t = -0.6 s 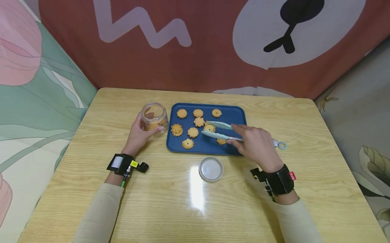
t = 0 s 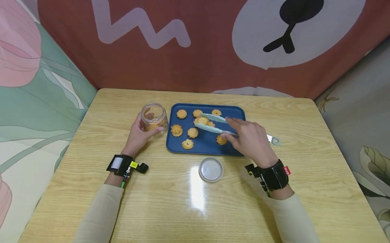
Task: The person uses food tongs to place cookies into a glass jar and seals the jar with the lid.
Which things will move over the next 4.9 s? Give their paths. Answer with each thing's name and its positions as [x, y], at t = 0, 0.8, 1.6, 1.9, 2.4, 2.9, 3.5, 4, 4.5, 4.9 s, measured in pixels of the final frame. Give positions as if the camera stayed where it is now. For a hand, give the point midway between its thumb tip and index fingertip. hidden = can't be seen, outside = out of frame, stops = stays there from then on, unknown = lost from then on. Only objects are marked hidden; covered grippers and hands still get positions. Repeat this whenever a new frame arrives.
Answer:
light blue food tongs: [231, 128] [213, 120] [192, 115] [184, 113] [178, 113] [179, 114] [196, 114] [221, 118] [237, 131] [244, 143]
pale ring-shaped cookie: [203, 121] [186, 113] [165, 110] [158, 110] [152, 110] hidden hidden hidden hidden hidden
right hand: [225, 128] [208, 119] [187, 114] [180, 113] [174, 113] [175, 114] [191, 112] [216, 116] [233, 130] [240, 142]

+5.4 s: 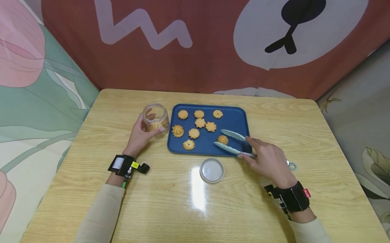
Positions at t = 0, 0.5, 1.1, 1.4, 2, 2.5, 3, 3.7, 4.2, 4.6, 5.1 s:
light blue food tongs: [249, 149] [249, 150] [246, 148] [245, 146] [239, 142] [228, 134] [218, 130] [208, 126] [201, 122] [194, 119] [186, 116]
dark golden ridged cookie: [223, 140] [223, 141] [220, 139] [218, 137] [212, 134] [201, 127] [192, 123] [182, 119] [174, 117] [167, 114] [159, 112]
right hand: [244, 148] [244, 148] [242, 146] [240, 144] [233, 140] [223, 133] [214, 129] [204, 125] [196, 121] [189, 119] [181, 115]

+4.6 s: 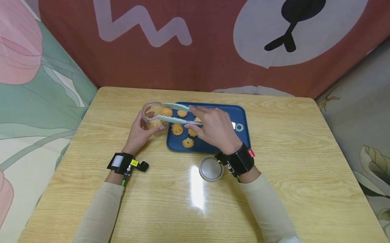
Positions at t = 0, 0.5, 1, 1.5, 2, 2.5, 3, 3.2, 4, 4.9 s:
light blue food tongs: [193, 117] [185, 114] [180, 111] [180, 110] [183, 111] [200, 113] [219, 115] [224, 119] [234, 132] [236, 134]
dark golden ridged cookie: [166, 112] [158, 110] [155, 108] [154, 115] stops
right hand: [188, 117] [180, 113] [176, 110] [176, 110] [179, 111] [195, 112] [215, 114] [220, 118] [230, 130] [232, 133]

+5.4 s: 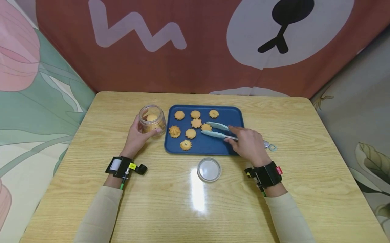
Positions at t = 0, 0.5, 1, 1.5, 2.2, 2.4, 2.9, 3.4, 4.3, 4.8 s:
light blue food tongs: [232, 135] [232, 134] [229, 129] [220, 123] [208, 119] [204, 117] [193, 116] [182, 115] [182, 115] [199, 117]
star-shaped cookie: [207, 127] [207, 125] [202, 120] [194, 114] [179, 110] [174, 109] [163, 108] [153, 111] hidden hidden
right hand: [228, 133] [229, 131] [224, 127] [216, 122] [204, 118] [200, 116] [188, 115] [177, 115] [178, 115] [195, 116]

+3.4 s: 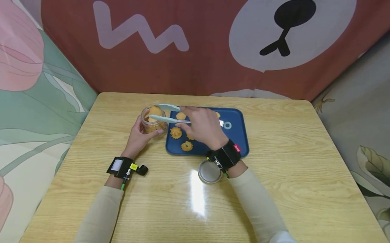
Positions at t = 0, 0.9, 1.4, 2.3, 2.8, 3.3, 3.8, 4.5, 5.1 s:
light blue food tongs: [183, 116] [184, 116] [201, 118] [213, 136] [215, 139] [216, 140] [217, 140] [216, 136] [209, 129]
round scalloped cookie: [190, 137] [190, 137] [190, 137] [190, 137] [190, 137] [191, 134] [192, 135] [190, 130] [183, 122]
right hand: [179, 116] [180, 116] [196, 117] [209, 135] [211, 139] [212, 140] [213, 140] [211, 136] [206, 128]

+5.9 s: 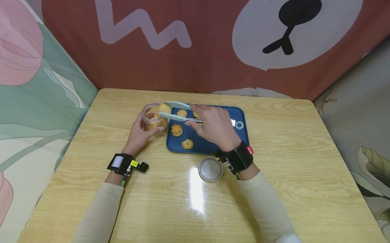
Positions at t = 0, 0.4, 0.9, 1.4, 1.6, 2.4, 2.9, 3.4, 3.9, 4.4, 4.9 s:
light blue food tongs: [194, 115] [184, 113] [178, 111] [184, 111] [190, 113] [209, 136] [212, 144] [213, 144] [214, 143] [214, 141] [210, 136]
round scalloped cookie: [165, 109] [156, 108] hidden hidden hidden [157, 115] stops
pale swirl cookie with center hole: [188, 144] [188, 144] [188, 144] [188, 144] [188, 144] [188, 144] [188, 144] [188, 144] [188, 143] [188, 141] [184, 136]
right hand: [189, 114] [179, 112] [174, 110] [180, 112] [185, 114] [205, 136] [208, 145] [209, 145] [209, 144] [209, 142] [206, 136]

